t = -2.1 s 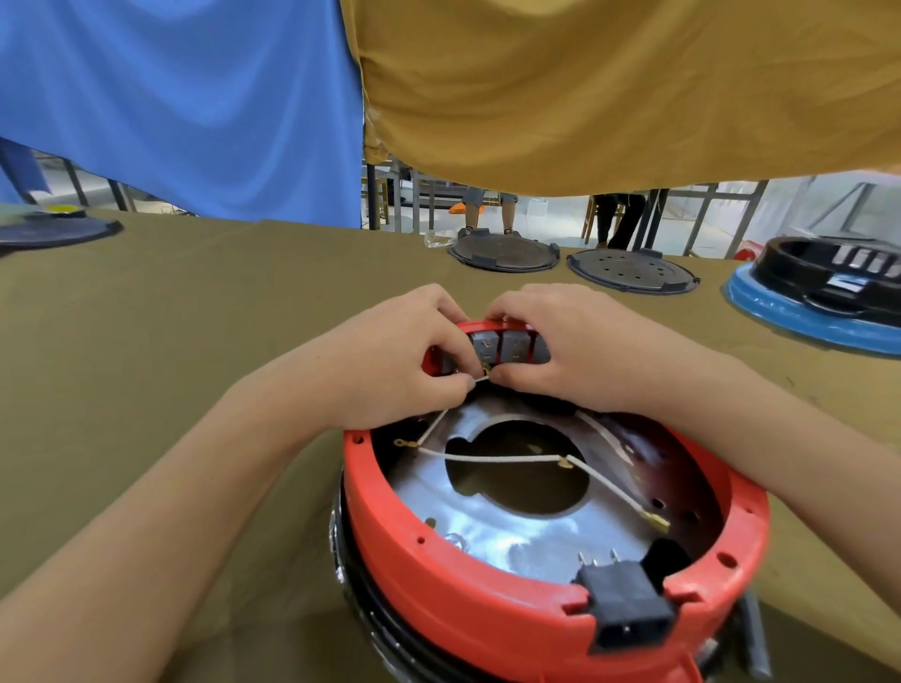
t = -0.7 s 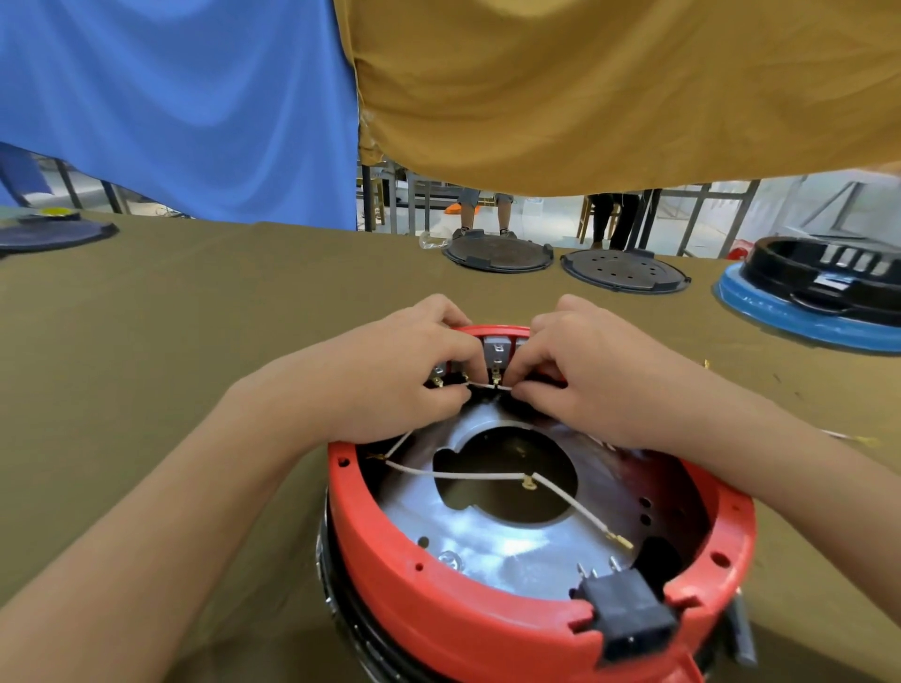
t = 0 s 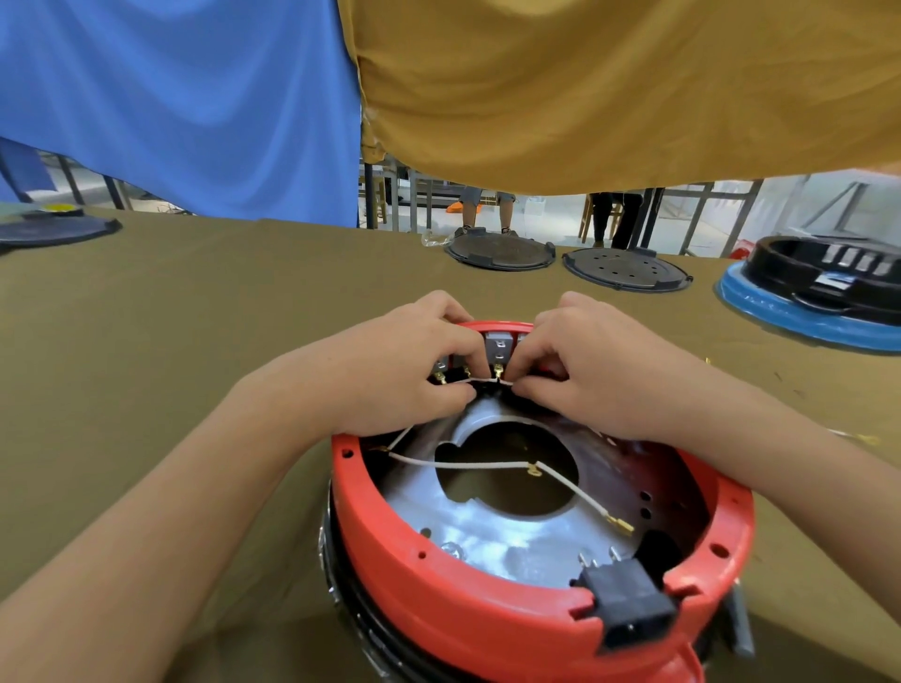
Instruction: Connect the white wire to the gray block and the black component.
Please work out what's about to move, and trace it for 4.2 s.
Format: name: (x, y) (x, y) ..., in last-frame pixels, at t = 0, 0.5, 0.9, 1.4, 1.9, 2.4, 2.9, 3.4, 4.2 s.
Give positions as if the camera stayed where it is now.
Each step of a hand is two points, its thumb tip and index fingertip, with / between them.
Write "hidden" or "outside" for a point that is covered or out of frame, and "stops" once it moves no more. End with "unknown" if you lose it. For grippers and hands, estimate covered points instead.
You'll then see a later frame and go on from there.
left hand: (482, 393)/(495, 390) (483, 392)/(496, 391) (484, 394)/(495, 393) (479, 378)/(495, 336) (499, 372)/(508, 321) (500, 369)/(506, 321) (481, 377)/(479, 322) (496, 387)/(523, 374) (501, 380)/(520, 381)
right hand: (502, 378)/(491, 382) (500, 381)/(490, 389) (501, 380)/(485, 386) (493, 379)/(512, 314) (493, 371)/(509, 334) (491, 368)/(509, 334) (514, 384)/(532, 335) (516, 378)/(528, 388) (516, 394)/(528, 392)

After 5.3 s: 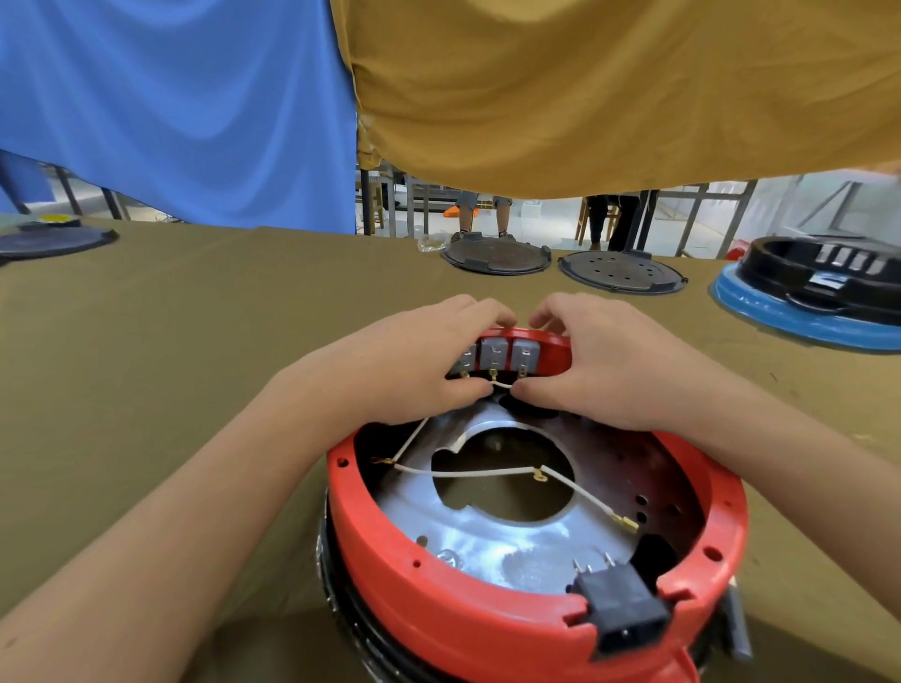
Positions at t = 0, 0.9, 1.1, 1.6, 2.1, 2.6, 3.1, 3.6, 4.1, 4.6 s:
red round appliance housing: (531, 517) (529, 515) (528, 515) (531, 514) (528, 512) (525, 512) (529, 511) (522, 505) (477, 472) (483, 462)
white wire chain with several brass terminals: (396, 460) (398, 462) (398, 462) (403, 460) (399, 461) (401, 460) (399, 461) (396, 463) (358, 432) (355, 417)
left hand: (495, 384)/(518, 325) (490, 377)/(504, 316) (487, 376)/(499, 330) (487, 372)/(498, 327) (477, 373)/(497, 329) (478, 370)/(496, 325) (476, 373)/(495, 326) (461, 352)/(484, 323) (413, 334)/(427, 307) (427, 327)/(424, 289)
right hand: (503, 384)/(521, 326) (498, 388)/(516, 344) (498, 376)/(515, 341) (493, 377)/(519, 342) (504, 374)/(513, 338) (560, 379)/(573, 381) (540, 388)/(553, 400) (556, 493)/(560, 485) (498, 426)/(504, 429) (539, 457)/(509, 429)

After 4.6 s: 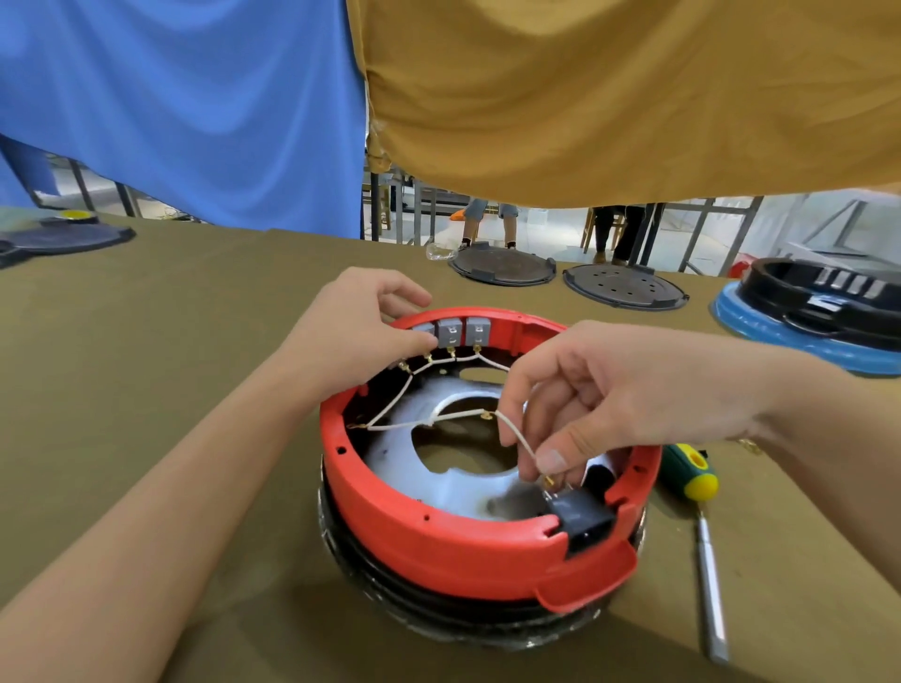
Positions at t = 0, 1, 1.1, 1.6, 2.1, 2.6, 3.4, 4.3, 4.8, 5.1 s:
red round appliance housing: (486, 470) (450, 486) (447, 483) (474, 492) (430, 503) stops
white wire chain with several brass terminals: (370, 425) (368, 503) (370, 498) (439, 526) (410, 544) (410, 552) (405, 554) stops
left hand: (437, 340)/(435, 303) (364, 355)/(344, 328) (384, 348)/(372, 328) (403, 358)/(386, 318) (434, 332)/(413, 312) (518, 413)/(515, 414) (524, 411)/(542, 428) stops
right hand: (540, 469)/(512, 442) (510, 395)/(498, 384) (509, 394)/(496, 385) (519, 389)/(510, 374) (519, 393)/(504, 379) (562, 371)/(535, 342) (567, 374)/(538, 353) stops

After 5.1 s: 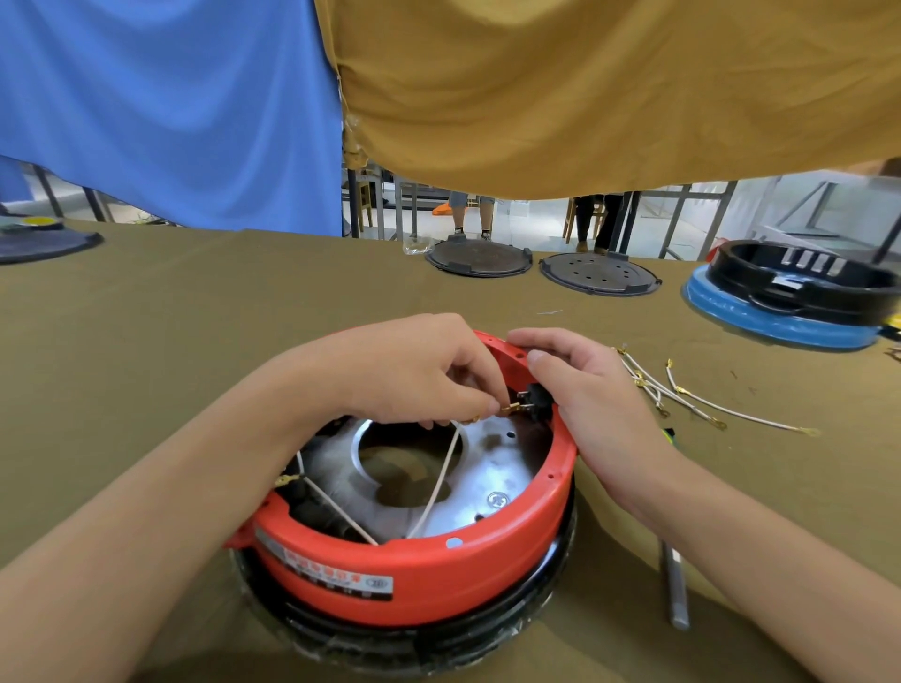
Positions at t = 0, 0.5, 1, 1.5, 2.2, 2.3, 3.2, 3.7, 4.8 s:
red round appliance housing: (408, 493) (406, 492) (407, 492) (406, 492) (404, 489) (403, 489) (403, 487) (408, 484) (450, 484)
white wire chain with several brass terminals: (373, 541) (376, 540) (372, 540) (378, 541) (381, 540) (384, 541) (393, 538) (374, 549) (294, 490)
left hand: (497, 399)/(511, 416) (497, 400)/(508, 416) (498, 400)/(513, 415) (498, 400)/(513, 415) (504, 401)/(514, 412) (506, 401)/(512, 412) (503, 408)/(511, 414) (504, 407)/(514, 412) (347, 359)/(350, 344)
right hand: (535, 358)/(505, 337) (536, 360)/(506, 340) (536, 358)/(507, 338) (536, 358)/(507, 336) (535, 365)/(505, 339) (535, 364)/(506, 340) (534, 361)/(506, 337) (534, 362)/(505, 338) (501, 375)/(487, 360)

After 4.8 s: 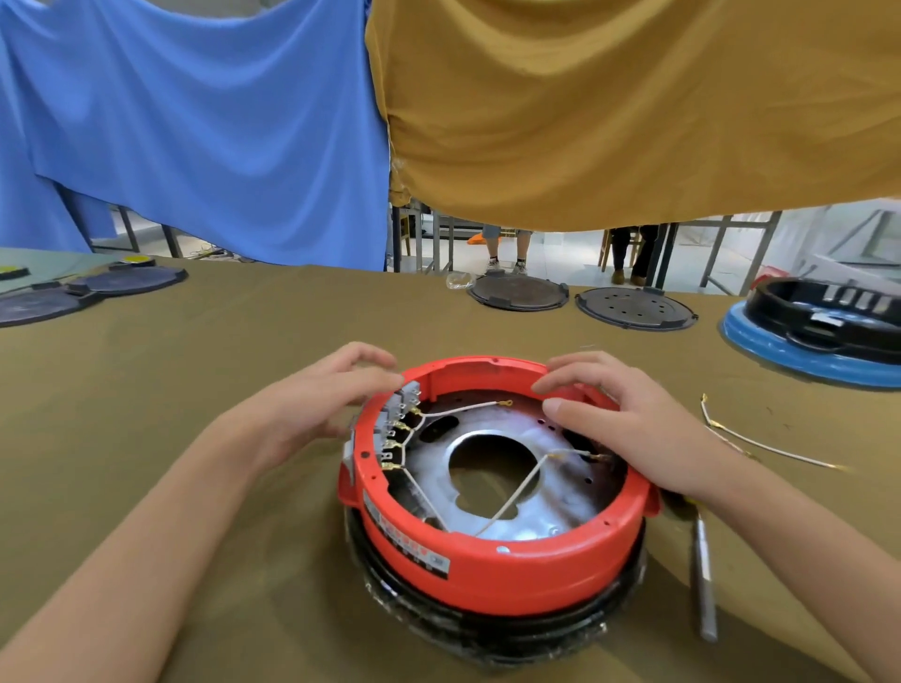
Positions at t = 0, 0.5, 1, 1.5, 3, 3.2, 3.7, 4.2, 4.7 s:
red round appliance housing: (497, 500) (500, 490) (512, 522) (511, 547) (529, 518) (529, 518) (550, 513) (554, 525) (572, 538)
single white wire with brass ends: (760, 445) (760, 445) (760, 445) (760, 445) (715, 423) (695, 390) (620, 363) (572, 412) (539, 444)
left hand: (409, 387)/(409, 373) (434, 347)/(444, 343) (450, 389)/(466, 374) (474, 436)/(484, 397) (463, 394)/(480, 374) (445, 411)/(480, 376) (471, 385)/(481, 367) (459, 402)/(480, 372) (465, 412)/(478, 381)
right hand: (543, 405)/(530, 391) (566, 392)/(558, 369) (556, 413)/(544, 370) (527, 410)/(526, 399) (721, 421)/(731, 429) (687, 373)/(687, 381) (588, 369)/(565, 374) (559, 405)/(546, 410) (534, 436)/(528, 441)

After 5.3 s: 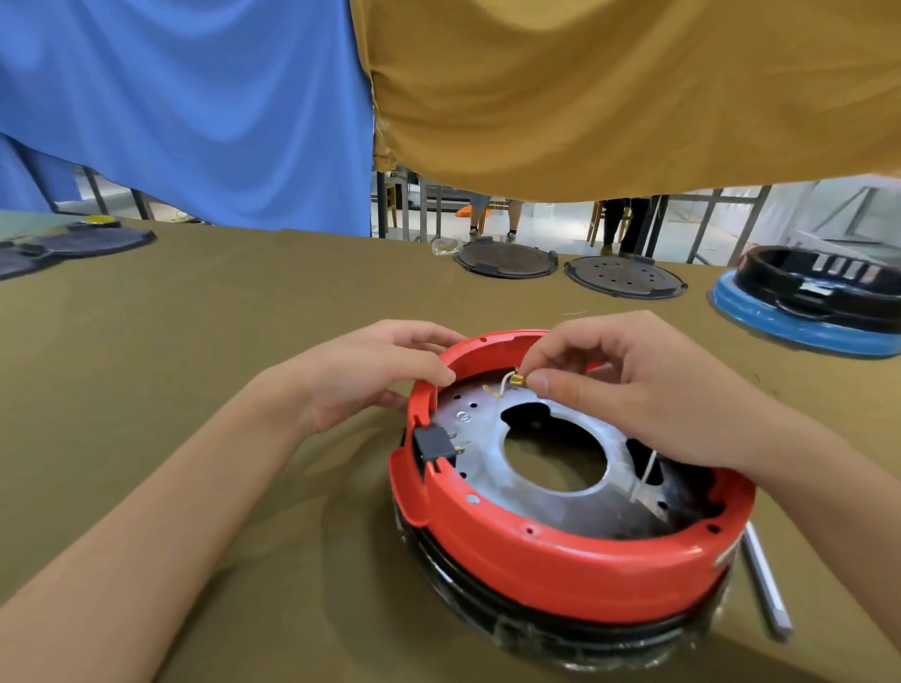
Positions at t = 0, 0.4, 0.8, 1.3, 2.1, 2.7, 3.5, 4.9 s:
single white wire with brass ends: (535, 377) (566, 392) (537, 402) (534, 404) (505, 408) (489, 413) (499, 408) (496, 409)
left hand: (454, 383)/(478, 355) (453, 378)/(483, 354) (454, 378)/(484, 354) (456, 378)/(484, 353) (452, 369)/(479, 353) (459, 359)/(476, 350) (453, 366)/(479, 351) (458, 374)/(478, 353)
right hand: (531, 381)/(523, 385) (520, 400)/(515, 405) (523, 397)/(509, 409) (516, 406)/(505, 411) (467, 419)/(461, 436) (455, 424)/(448, 437) stops

